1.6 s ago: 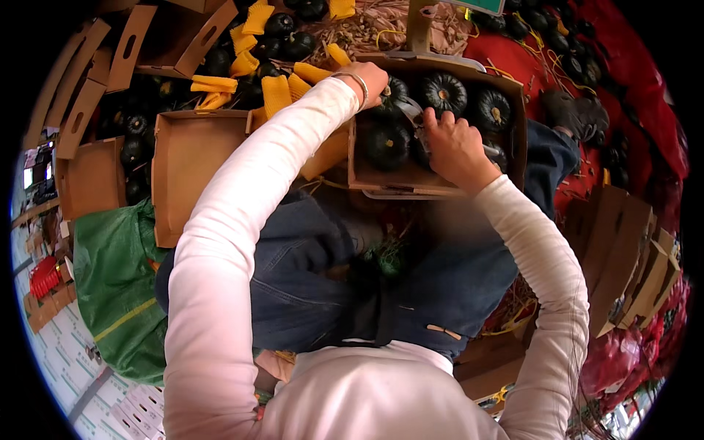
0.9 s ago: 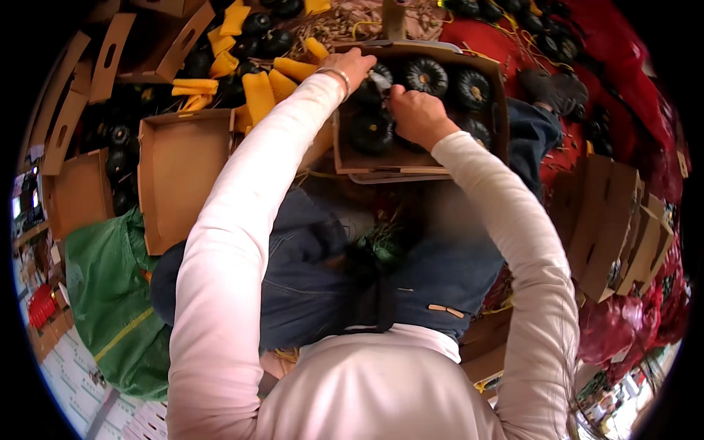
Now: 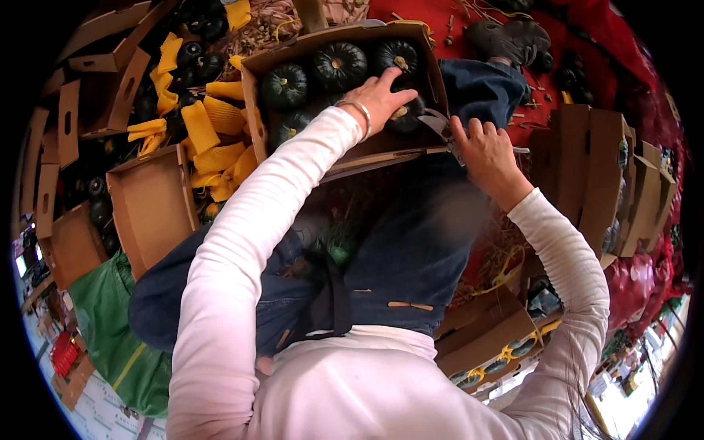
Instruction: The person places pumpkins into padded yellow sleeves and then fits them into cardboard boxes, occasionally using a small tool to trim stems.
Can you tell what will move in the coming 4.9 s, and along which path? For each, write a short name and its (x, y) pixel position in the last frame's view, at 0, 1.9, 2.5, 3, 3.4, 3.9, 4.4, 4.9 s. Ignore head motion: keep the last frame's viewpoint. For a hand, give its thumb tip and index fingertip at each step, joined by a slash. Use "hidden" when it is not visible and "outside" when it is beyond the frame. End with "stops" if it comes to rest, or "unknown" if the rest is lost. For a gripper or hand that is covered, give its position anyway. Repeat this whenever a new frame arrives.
metal pruning shears: (449, 134) (420, 76) (419, 74) (449, 91) (465, 145) (476, 200) (480, 241) (480, 241)
yellow foam net sleeve: (225, 115) (225, 115) (225, 115) (225, 115) (225, 115) (245, 176) (273, 242) (280, 244)
left hand: (384, 110)/(413, 90) (390, 78)/(395, 39) (388, 57)/(381, 52) (366, 89)/(357, 87) (229, 130)/(224, 126) (230, 113)/(231, 108) (274, 245)/(277, 223) (285, 249)/(291, 238)
right hand: (470, 147)/(458, 120) (443, 95)/(434, 71) (435, 80)/(429, 61) (444, 120)/(447, 100) (474, 209)/(490, 199) (454, 191)/(459, 170) (281, 231)/(285, 223) (320, 257)/(322, 248)

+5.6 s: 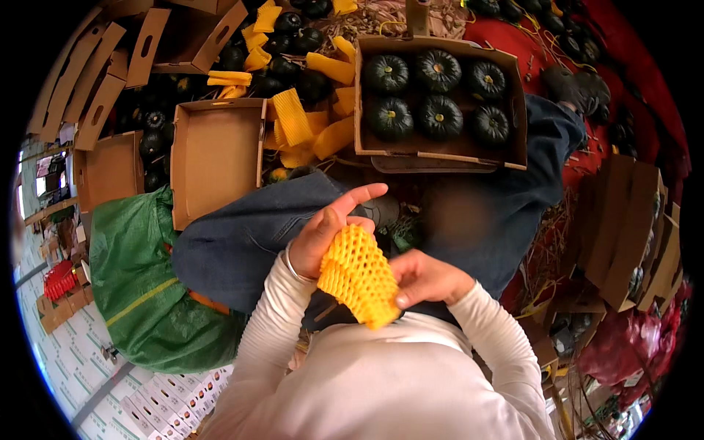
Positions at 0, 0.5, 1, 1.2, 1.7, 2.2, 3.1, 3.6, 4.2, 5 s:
dark green pumpkin: (391, 119) (393, 152) (388, 218) (395, 212) (384, 208) (368, 120) (389, 124) stops
dark green pumpkin: (440, 118) (440, 118) (440, 118) (440, 118) (440, 118) (440, 118) (440, 118) (440, 118) (444, 165) (409, 232)
yellow foam net sleeve: (359, 276) (391, 150) (388, 209) (397, 213) (374, 203) (372, 115) (389, 124) stops
yellow foam net sleeve: (333, 137) (333, 137) (333, 137) (333, 137) (333, 137) (334, 131) (388, 250) (400, 241) (440, 159) (411, 231)
left hand: (340, 211)/(381, 189) (347, 138)/(353, 134) (358, 197)/(393, 188) (386, 229)/(375, 177) (396, 238)/(357, 168) (342, 123)/(338, 116) (378, 221)/(390, 214) (401, 210)/(416, 178) (401, 139)/(410, 138) (393, 243)/(387, 191)
right hand: (403, 267)/(399, 252) (408, 130)/(421, 125) (426, 177)/(423, 154) (409, 230)/(416, 172) (380, 243)/(368, 182) (372, 145)/(367, 105) (408, 235)/(408, 221) (428, 248)/(433, 230) (466, 135)/(480, 134) (425, 267)/(431, 188)

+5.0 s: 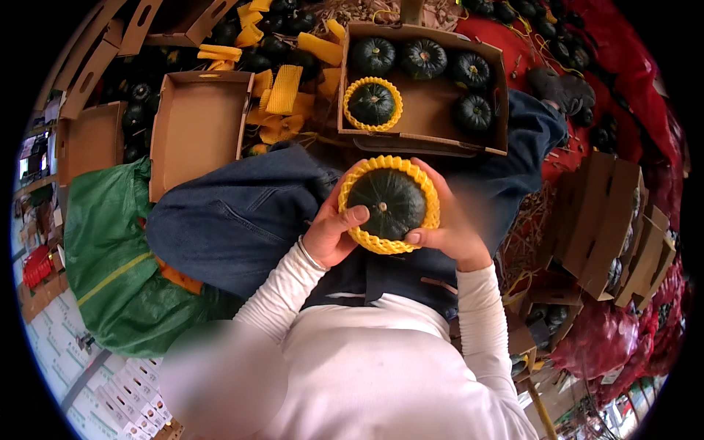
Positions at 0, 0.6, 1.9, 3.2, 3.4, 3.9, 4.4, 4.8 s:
dark green pumpkin: (387, 205) (389, 193) (424, 109) stops
dark green pumpkin: (473, 113) (473, 113) (473, 113) (425, 166) (411, 193) (398, 200) (395, 212) (396, 206)
yellow foam net sleeve: (388, 205) (381, 185) (425, 109) stops
yellow foam net sleeve: (284, 89) (284, 89) (370, 204) (428, 162) (415, 176) (401, 200) (410, 202) (396, 196)
left hand: (371, 213)/(366, 165) (401, 219)/(359, 150) (360, 189)/(364, 181) (387, 125)/(403, 123) (364, 138)/(395, 138) (382, 214)/(375, 167) (388, 194)/(388, 160) (370, 191)/(350, 148)
right hand: (404, 237)/(410, 163) (380, 226)/(381, 163) (381, 191)/(387, 181) (460, 153)/(472, 154) (448, 145)/(444, 157) (414, 231)/(421, 161) (418, 203)/(414, 184) (389, 210)/(425, 165)

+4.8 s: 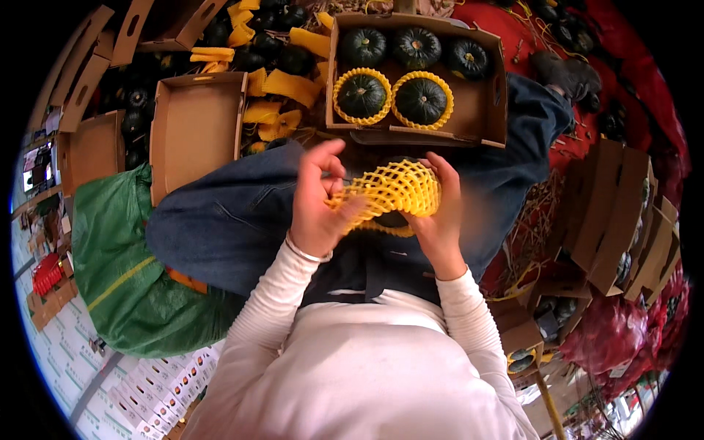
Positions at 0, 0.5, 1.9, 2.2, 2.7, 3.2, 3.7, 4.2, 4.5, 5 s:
dark green pumpkin: (393, 203) (383, 202) (468, 110) stops
dark green pumpkin: (364, 46) (364, 46) (364, 46) (364, 46) (364, 46) (364, 46) (364, 46) (363, 56) (352, 118) (358, 194)
yellow foam net sleeve: (391, 194) (385, 198) (465, 106) (470, 113) stops
yellow foam net sleeve: (290, 88) (290, 88) (290, 88) (295, 91) (312, 133) (348, 215) (340, 225) (363, 56) (349, 112) (354, 188)
left hand: (365, 189)/(343, 145) (359, 170)/(379, 163) (431, 110)/(428, 74) (281, 82)/(290, 69) (316, 168)/(305, 115) (330, 184)/(342, 173) (324, 177)/(358, 142) (341, 58)/(335, 61) (307, 97)/(315, 93) (331, 177)/(362, 164)
right hand: (387, 207)/(423, 159) (415, 187)/(414, 166) (462, 130)/(459, 97) (487, 172)/(493, 156) (326, 146)/(330, 102) (374, 215)/(369, 189) (381, 227)/(376, 204) (371, 38)/(382, 34) (380, 97)/(395, 95) (396, 160)/(396, 129)

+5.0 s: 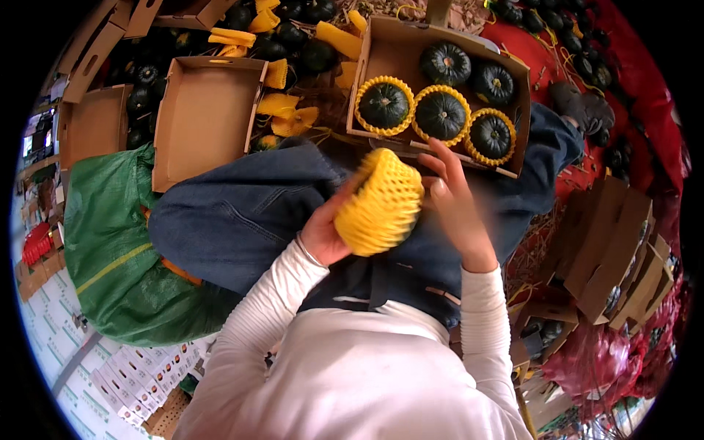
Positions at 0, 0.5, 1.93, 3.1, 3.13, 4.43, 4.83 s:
dark green pumpkin: (382, 209) (380, 197) (394, 54) stops
dark green pumpkin: (445, 65) (445, 65) (445, 65) (445, 65) (445, 65) (421, 163) (398, 197)
yellow foam net sleeve: (380, 203) (381, 197) (394, 55) stops
yellow foam net sleeve: (347, 75) (347, 75) (337, 77) (387, 227) (390, 219) (424, 149) (400, 196)
left hand: (354, 188)/(387, 178) (365, 209)/(357, 162) (336, 70)/(334, 61) (383, 195)/(384, 153) (385, 187)/(380, 146) (378, 109)/(408, 105) (383, 209)/(381, 158)
right hand: (422, 179)/(423, 146) (398, 242)/(415, 160) (426, 165)/(431, 149) (408, 210)/(403, 181) (405, 199)/(408, 176) (466, 115)/(462, 128) (425, 224)/(433, 161)

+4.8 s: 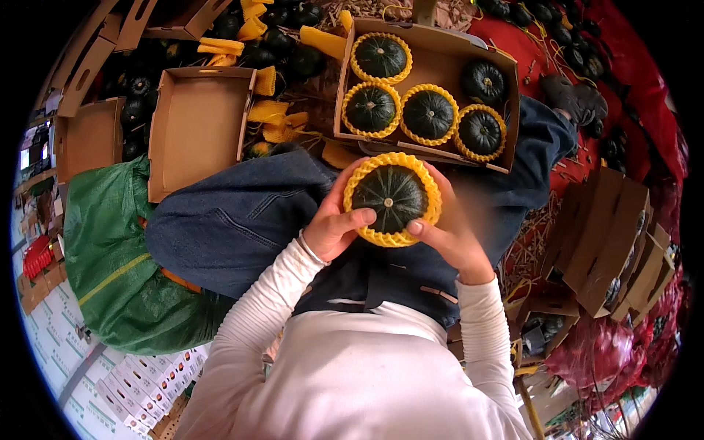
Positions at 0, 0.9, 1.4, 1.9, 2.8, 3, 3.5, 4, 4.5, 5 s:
dark green pumpkin: (389, 199) (449, 52) (436, 70) stops
dark green pumpkin: (484, 81) (484, 81) (484, 81) (484, 81) (484, 81) (484, 81) (484, 81) (484, 81) (484, 81) (451, 133)
yellow foam net sleeve: (381, 58) (395, 59) (386, 62) (380, 57) stops
yellow foam net sleeve: (392, 199) (442, 46) (433, 69) stops
yellow foam net sleeve: (323, 42) (323, 42) (323, 42) (326, 43) (360, 202) (364, 210) (376, 197) (517, 183) (478, 179) (452, 128)
left hand: (375, 213)/(372, 161) (394, 84)/(406, 57) (390, 89)/(403, 54) (319, 41)/(335, 22) (374, 196)/(368, 185) (374, 196)/(376, 190) (366, 177)/(375, 148) (406, 110)/(423, 115) (458, 154)/(458, 157) (422, 92)/(427, 96)
right hand: (418, 225)/(425, 162) (434, 73)/(448, 34) (424, 96)/(416, 55) (443, 126)/(451, 95) (394, 194)/(404, 171) (393, 210)/(400, 193) (409, 205)/(424, 198) (531, 182)/(507, 161) (520, 155)/(504, 150) (486, 119)/(496, 120)

